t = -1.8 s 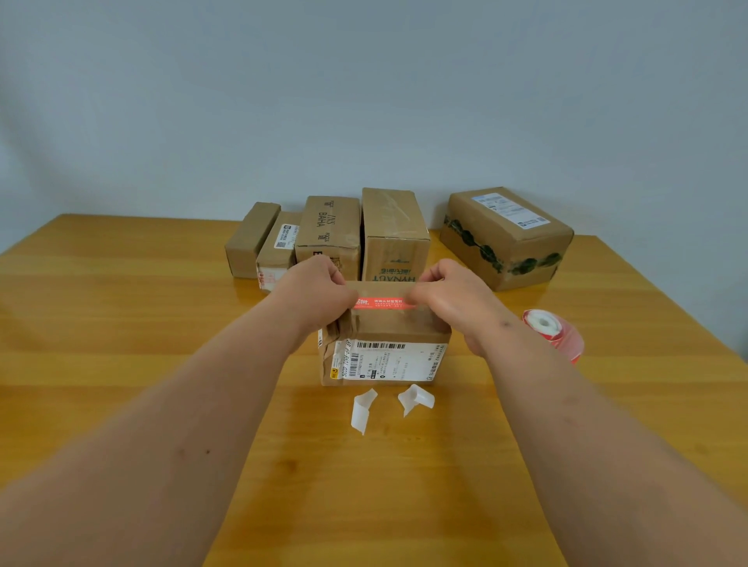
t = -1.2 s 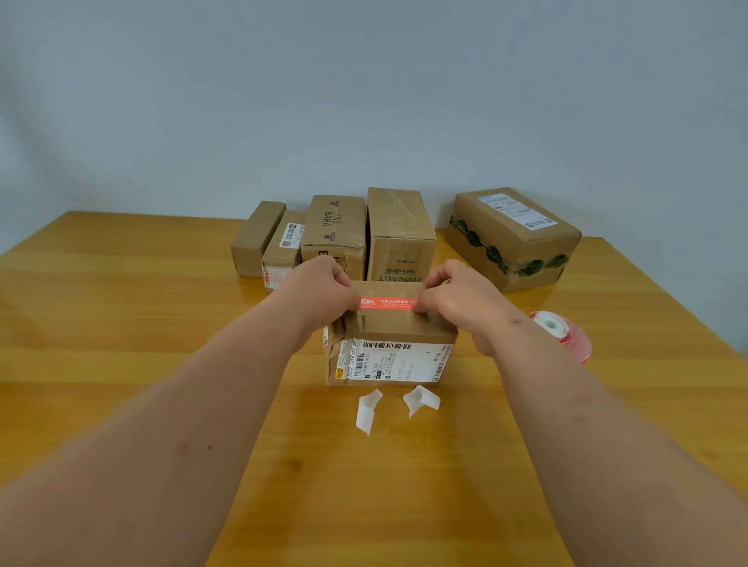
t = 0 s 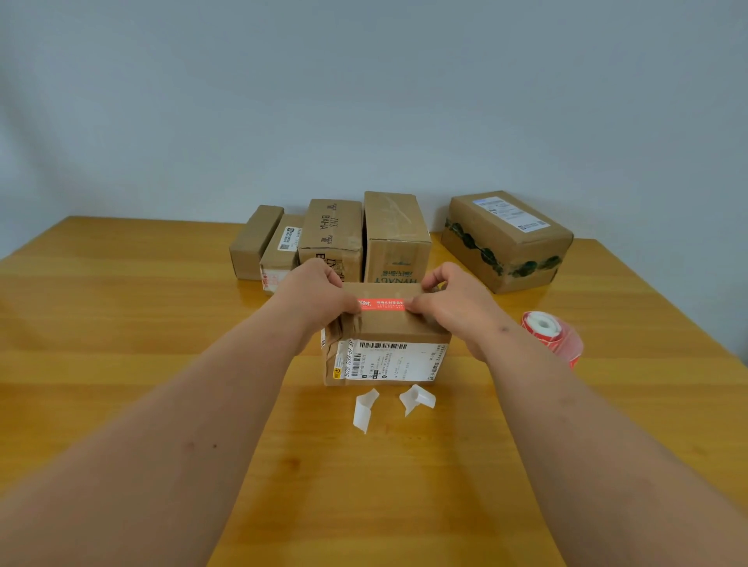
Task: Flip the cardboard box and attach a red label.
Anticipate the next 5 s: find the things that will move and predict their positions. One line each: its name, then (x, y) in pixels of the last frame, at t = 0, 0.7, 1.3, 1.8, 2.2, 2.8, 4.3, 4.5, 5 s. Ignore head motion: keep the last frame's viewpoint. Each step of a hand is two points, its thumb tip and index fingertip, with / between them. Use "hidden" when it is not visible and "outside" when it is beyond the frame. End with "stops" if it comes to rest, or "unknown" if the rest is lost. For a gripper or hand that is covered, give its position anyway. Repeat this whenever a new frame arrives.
cardboard box with white shipping label and red sticker: (385, 334) (381, 327) (337, 314) (259, 308) (209, 290) (255, 264) (266, 248) stops
HYNAUT cardboard box: (396, 238) (396, 238) (396, 238) (396, 238) (396, 238) (396, 238) (470, 215) (416, 243) (377, 318)
left hand: (361, 303)/(346, 291) (347, 293)/(327, 285) (301, 261)/(307, 269) (235, 275)/(190, 262) (202, 270)/(177, 258) (246, 244)/(247, 237) (333, 243)/(331, 217) (330, 222)/(318, 197) (333, 277)/(322, 267)
right hand: (403, 298)/(419, 286) (410, 321)/(422, 274) (348, 330)/(382, 264) (226, 308)/(295, 263) (288, 292)/(282, 272) (365, 253)/(365, 229) (469, 207)/(508, 197) (437, 233)/(472, 201) (420, 316)/(418, 283)

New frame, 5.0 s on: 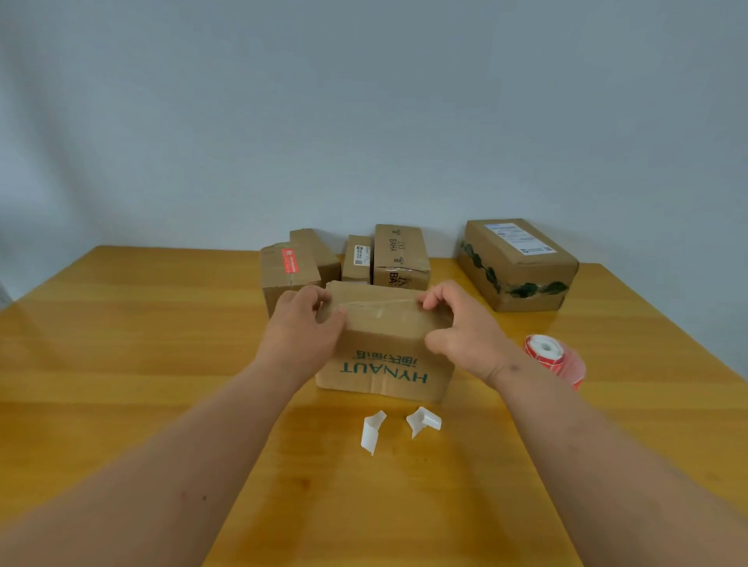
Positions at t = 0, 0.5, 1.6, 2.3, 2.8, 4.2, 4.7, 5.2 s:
HYNAUT cardboard box: (383, 341) (395, 352) (385, 341) stops
roll of red labels: (528, 370) (528, 370) (558, 373) (554, 375) (553, 373) stops
left hand: (343, 303)/(332, 294) (359, 296)/(359, 273) (553, 355)/(553, 335) (545, 353)/(543, 364) (533, 352)/(534, 366) (545, 342)/(539, 356) (541, 342)/(536, 356) (540, 356)/(535, 351)
right hand: (425, 339)/(422, 308) (501, 298)/(485, 282) (554, 363)/(550, 364) (542, 355)/(557, 364) (544, 350)/(550, 358) (537, 351)/(545, 352) stops

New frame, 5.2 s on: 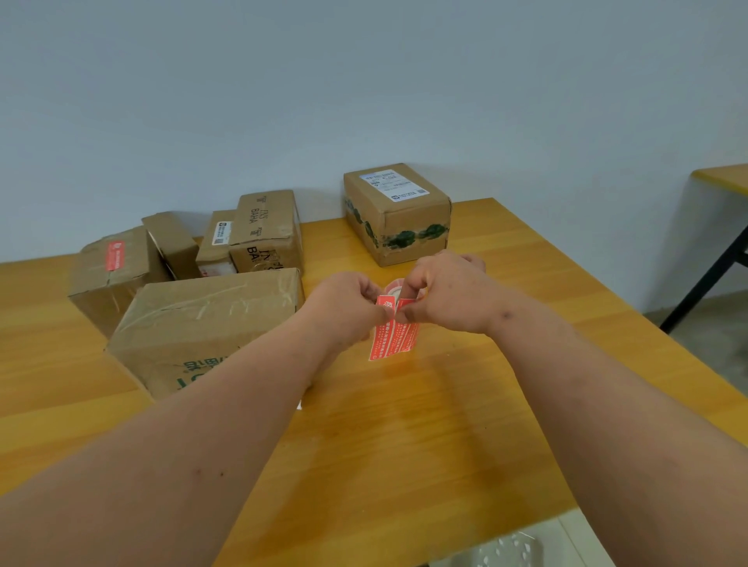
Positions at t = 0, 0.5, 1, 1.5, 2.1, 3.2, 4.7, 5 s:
red label sticker: (381, 327) (379, 320) (379, 317) (383, 308) (384, 306) (388, 301) (378, 294) (383, 292)
left hand: (392, 309)/(387, 305) (396, 298)/(388, 282) (392, 299)/(387, 314) (395, 287)/(391, 298) (394, 295)/(393, 306) (393, 298)/(390, 307) (386, 289)/(382, 303) (392, 285)/(385, 303)

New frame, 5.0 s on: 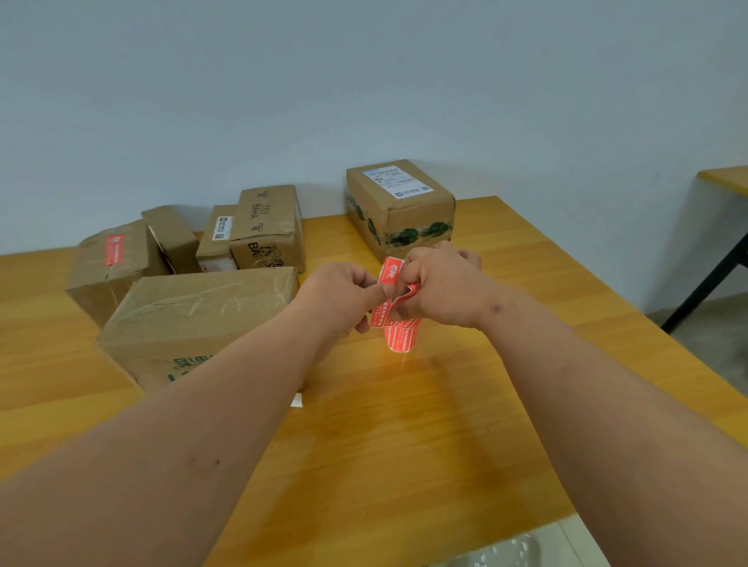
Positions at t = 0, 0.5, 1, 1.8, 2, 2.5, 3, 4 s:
roll of red labels: (401, 324) (402, 325) (402, 325) (401, 325) (400, 325) (401, 324) (400, 323) (383, 343)
red label sticker: (386, 291) (382, 290) (387, 287) (378, 285) (380, 286) (367, 282) (358, 276) (306, 273)
left hand: (395, 284)/(388, 302) (394, 288)/(392, 300) (397, 288)/(389, 296) (393, 291)/(386, 289) (395, 310)/(387, 287) (381, 307)/(363, 267) (372, 298)/(352, 258) (311, 296)/(306, 255)
right hand: (382, 313)/(393, 306) (386, 315)/(398, 309) (383, 314)/(393, 309) (380, 310)/(387, 305) (379, 312)/(386, 306) (384, 312)/(389, 309) (388, 314)/(393, 308) (302, 242)/(301, 259)

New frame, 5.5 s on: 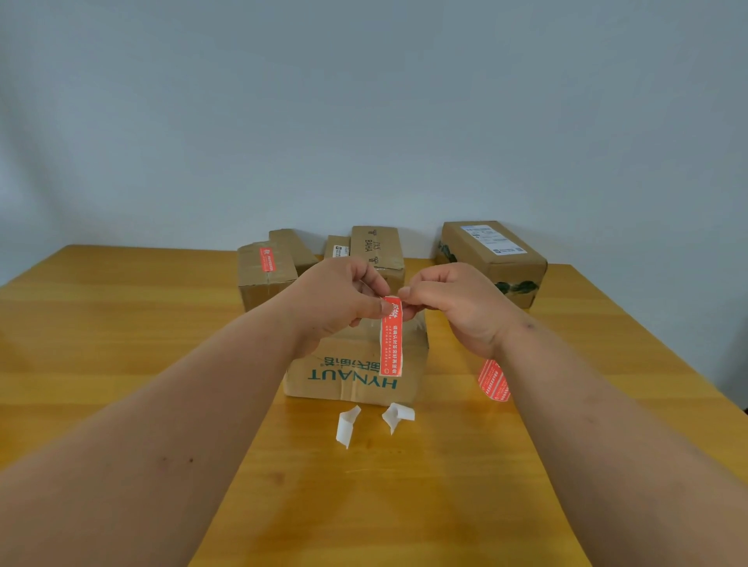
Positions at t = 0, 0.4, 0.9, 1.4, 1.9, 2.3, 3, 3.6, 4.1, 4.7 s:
red label sticker: (392, 336) (388, 336) (395, 331) (392, 335) (388, 305) (374, 311) (410, 296) (381, 281) (376, 288) (358, 284)
white label backing paper: hidden hidden hidden hidden (411, 315) (454, 400) (445, 406) stops
left hand: (392, 310)/(387, 296) (395, 309)/(385, 300) (413, 289)/(400, 304) (398, 300)/(397, 308) (364, 302)/(373, 306) (344, 295)/(354, 293) (397, 274)/(408, 277) (373, 253)/(374, 275) (370, 283)/(372, 282) (345, 279)/(348, 280)
right hand: (393, 292)/(392, 308) (394, 300)/(391, 313) (393, 293)/(397, 305) (393, 297)/(392, 306) (422, 317)/(424, 333) (460, 384)/(467, 393) (416, 288)/(405, 301) (403, 268)/(401, 253) (378, 282)/(379, 279) (374, 281)/(380, 273)

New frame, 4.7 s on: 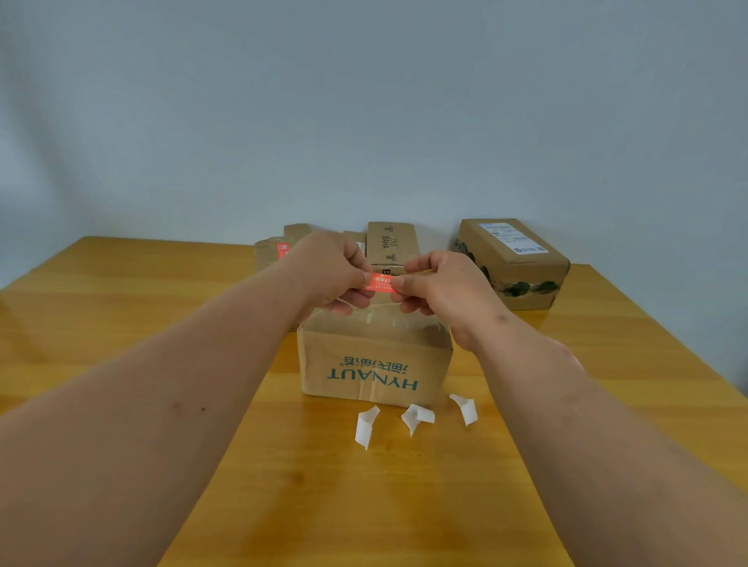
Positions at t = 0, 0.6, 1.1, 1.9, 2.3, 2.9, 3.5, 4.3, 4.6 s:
red label sticker: (381, 283) (380, 302) (380, 312) (383, 317) stops
left hand: (368, 278)/(371, 278) (356, 296)/(371, 295) (352, 306)/(353, 303) (351, 300)/(354, 297) (339, 297)/(349, 289) (345, 297)/(350, 291) (372, 319)/(351, 298) (351, 301)/(345, 291) (370, 319)/(347, 294)
right hand: (397, 280)/(402, 272) (394, 293)/(394, 296) (402, 304)/(401, 309) (399, 307)/(402, 294) (430, 301)/(421, 288) (416, 306)/(413, 282) (397, 318)/(402, 289) (410, 307)/(404, 287) (393, 323)/(401, 291)

